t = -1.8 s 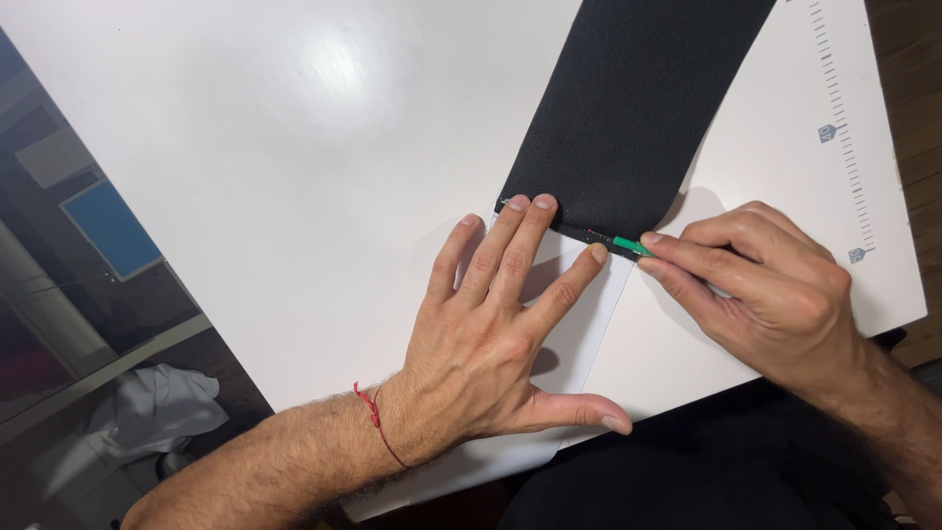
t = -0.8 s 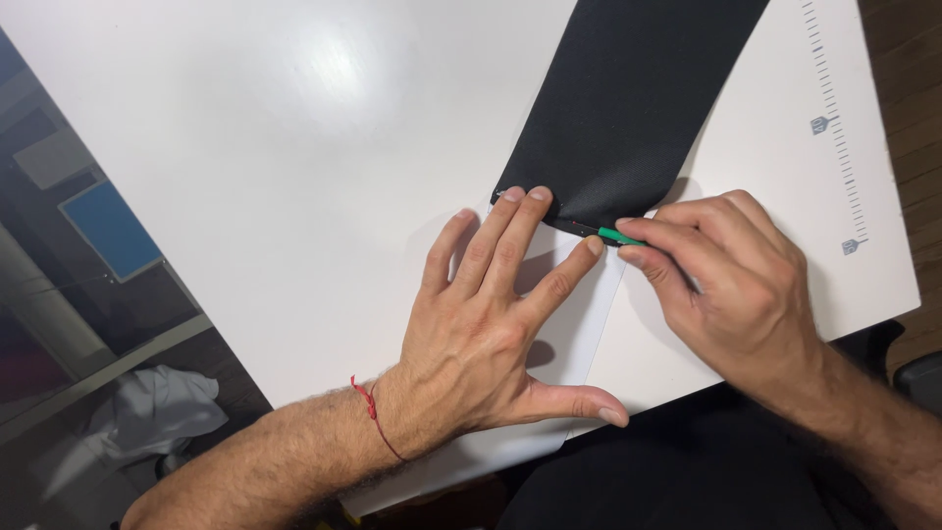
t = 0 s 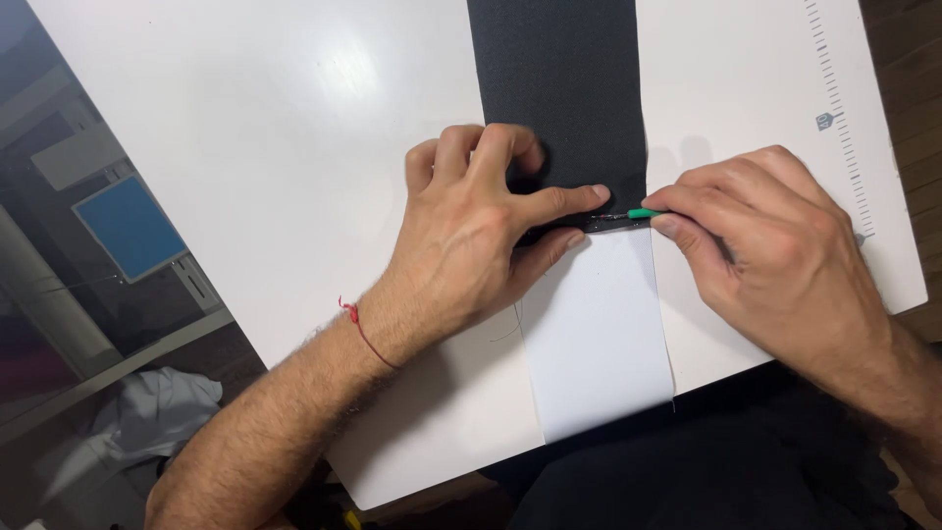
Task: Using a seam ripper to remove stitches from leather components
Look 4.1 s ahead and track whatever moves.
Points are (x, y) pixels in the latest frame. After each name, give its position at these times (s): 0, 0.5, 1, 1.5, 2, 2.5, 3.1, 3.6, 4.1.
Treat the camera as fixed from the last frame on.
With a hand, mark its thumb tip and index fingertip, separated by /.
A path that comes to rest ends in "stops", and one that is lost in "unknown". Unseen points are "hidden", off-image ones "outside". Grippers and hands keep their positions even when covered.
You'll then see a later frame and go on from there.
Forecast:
green-handled seam ripper: (640, 213) (632, 213) (624, 216) (616, 218) (628, 218) (613, 218) (603, 221) (598, 221) (620, 204)
left hand: (584, 234)/(598, 192) (579, 235)/(600, 142) (580, 235)/(599, 142) (577, 237)/(599, 144) (578, 236)/(599, 142) (572, 228)/(599, 140) (569, 230)/(598, 139) (569, 233)/(600, 139) (581, 256)/(600, 141)
right hand: (665, 213)/(657, 202) (656, 202)/(640, 198) (645, 209)/(629, 198) (633, 216)/(618, 206) (640, 224)/(642, 213) (627, 222)/(625, 213) (622, 215)/(616, 208) (617, 219)/(613, 202) (626, 213)/(613, 182)

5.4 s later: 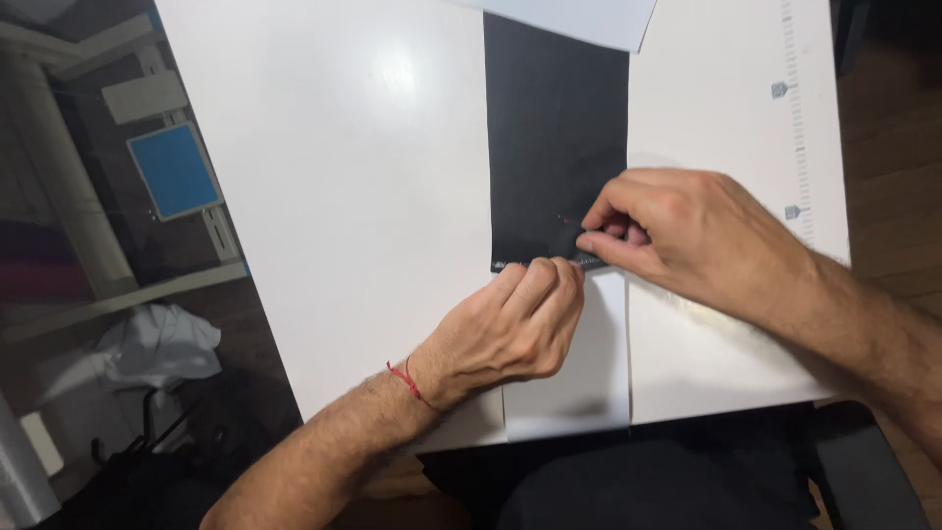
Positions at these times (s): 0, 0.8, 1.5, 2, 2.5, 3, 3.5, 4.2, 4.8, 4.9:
green-handled seam ripper: (580, 225) (586, 223) (592, 224) (593, 221) (601, 226) (616, 212) (603, 237) (615, 216) (606, 245) (605, 246)
left hand: (567, 291)/(567, 264) (598, 270)/(602, 251) (704, 354)/(611, 271) (712, 386)/(610, 267) (702, 367)/(614, 267) (693, 388)/(614, 277) (717, 433)/(601, 273) (705, 400)/(606, 279) (698, 395)/(603, 280) (698, 396)/(603, 281)
right hand: (587, 249)/(601, 232) (596, 243)/(606, 232) (605, 231)/(611, 228) (606, 222)/(612, 215) (631, 222)/(598, 220) (653, 197)/(597, 238) (629, 205)/(602, 226) (638, 206)/(604, 238) (631, 226)/(607, 243) (631, 226)/(605, 246)

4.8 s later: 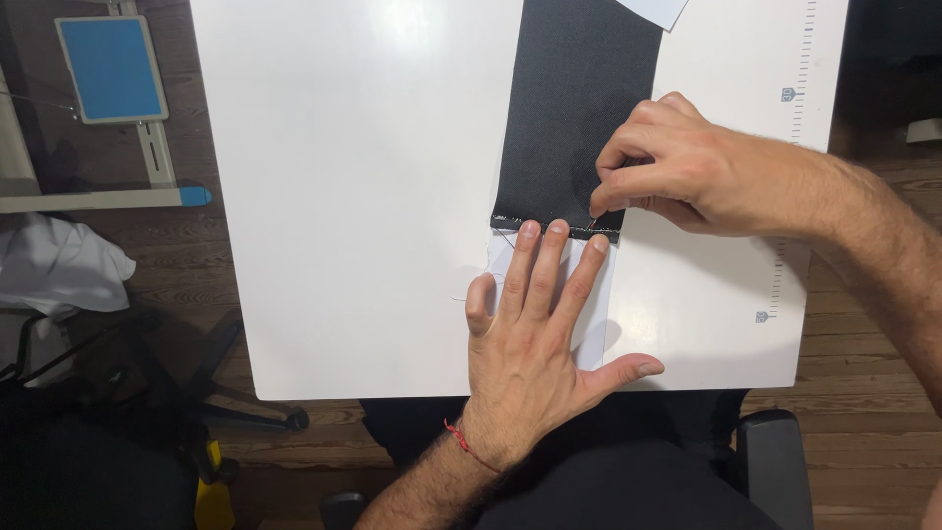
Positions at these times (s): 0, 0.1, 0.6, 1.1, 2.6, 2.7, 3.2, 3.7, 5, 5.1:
green-handled seam ripper: (599, 211) (598, 211) (598, 209) (596, 214) (578, 191) (583, 207) (564, 225) stops
left hand: (663, 362)/(597, 238) (662, 363)/(597, 239) (664, 362)/(596, 238) (661, 363)/(597, 239) (653, 377)/(559, 234) (654, 382)/(562, 234) (650, 382)/(565, 237) stops
right hand: (626, 197)/(602, 208) (626, 197)/(599, 210) (637, 181)/(604, 206) (637, 186)/(601, 209) (588, 200)/(581, 181) (596, 228)/(596, 205) (576, 238)/(573, 222) (568, 236)/(561, 214) (583, 246)/(574, 226) (582, 243)/(574, 224)

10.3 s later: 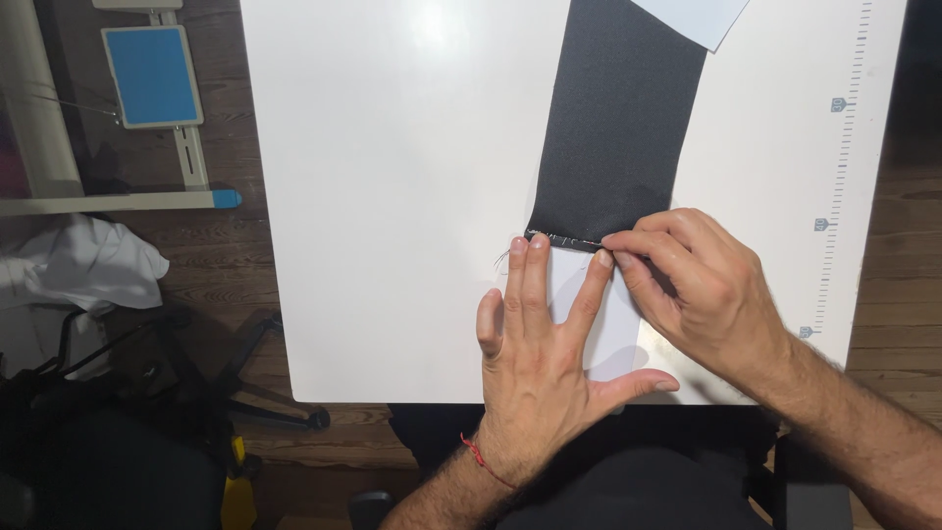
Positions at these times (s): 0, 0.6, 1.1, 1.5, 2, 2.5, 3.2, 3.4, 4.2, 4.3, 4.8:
green-handled seam ripper: (601, 244) (590, 245) (691, 221) (571, 226) (547, 230) (593, 182) (614, 155) (607, 155) (625, 388) (596, 342) (605, 323)
stitched black and white leather strip: (617, 127) (617, 127) (617, 127) (622, 106) (622, 116) (624, 99) (638, 95) (637, 93) (459, 131) (490, 141) (478, 149)
left hand: (679, 386)/(601, 253) (679, 388)/(601, 255) (679, 391)/(604, 255) (564, 276)/(517, 238) (539, 276)/(501, 240) (547, 285)/(540, 284) (591, 287)/(581, 279) (585, 292)/(567, 288) (481, 411)/(491, 396) (480, 397)/(501, 379) (532, 362)/(543, 349)
right hand: (622, 250)/(615, 240) (611, 248)/(603, 239) (649, 250)/(659, 195) (536, 205)/(521, 196) (516, 235)/(531, 213) (556, 197)/(554, 202) (577, 157)/(568, 178) (568, 161)/(568, 179) (569, 379)/(559, 344) (558, 324)/(555, 311) (576, 314)/(573, 302)

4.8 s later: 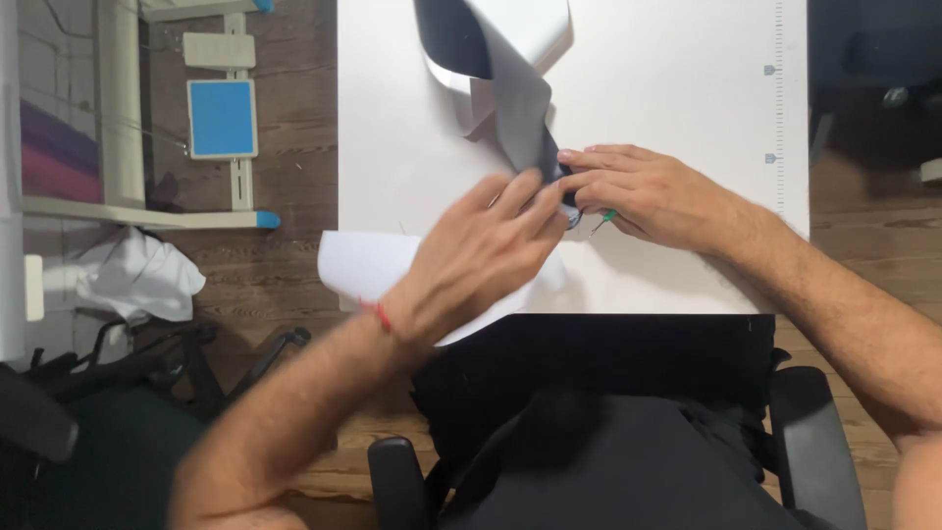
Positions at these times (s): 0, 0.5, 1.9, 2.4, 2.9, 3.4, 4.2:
green-handled seam ripper: (608, 216) (698, 177) (592, 208) (587, 205) (582, 205) (610, 217) (593, 209)
stitched black and white leather strip: (509, 81) (516, 68) (548, 75) (548, 75) (562, 77) (565, 76) (568, 81)
left hand: (550, 229)/(559, 216) (557, 243)/(586, 179) (556, 241)/(591, 160) (552, 243)/(592, 161) (545, 246)/(595, 163) (549, 245)/(598, 153) (552, 234)/(581, 165)
right hand: (584, 208)/(582, 203) (687, 187)/(701, 169) (607, 218)/(605, 197) (600, 207)/(604, 196) (595, 210)/(597, 196) (618, 229)/(627, 208) (599, 214)/(607, 202)

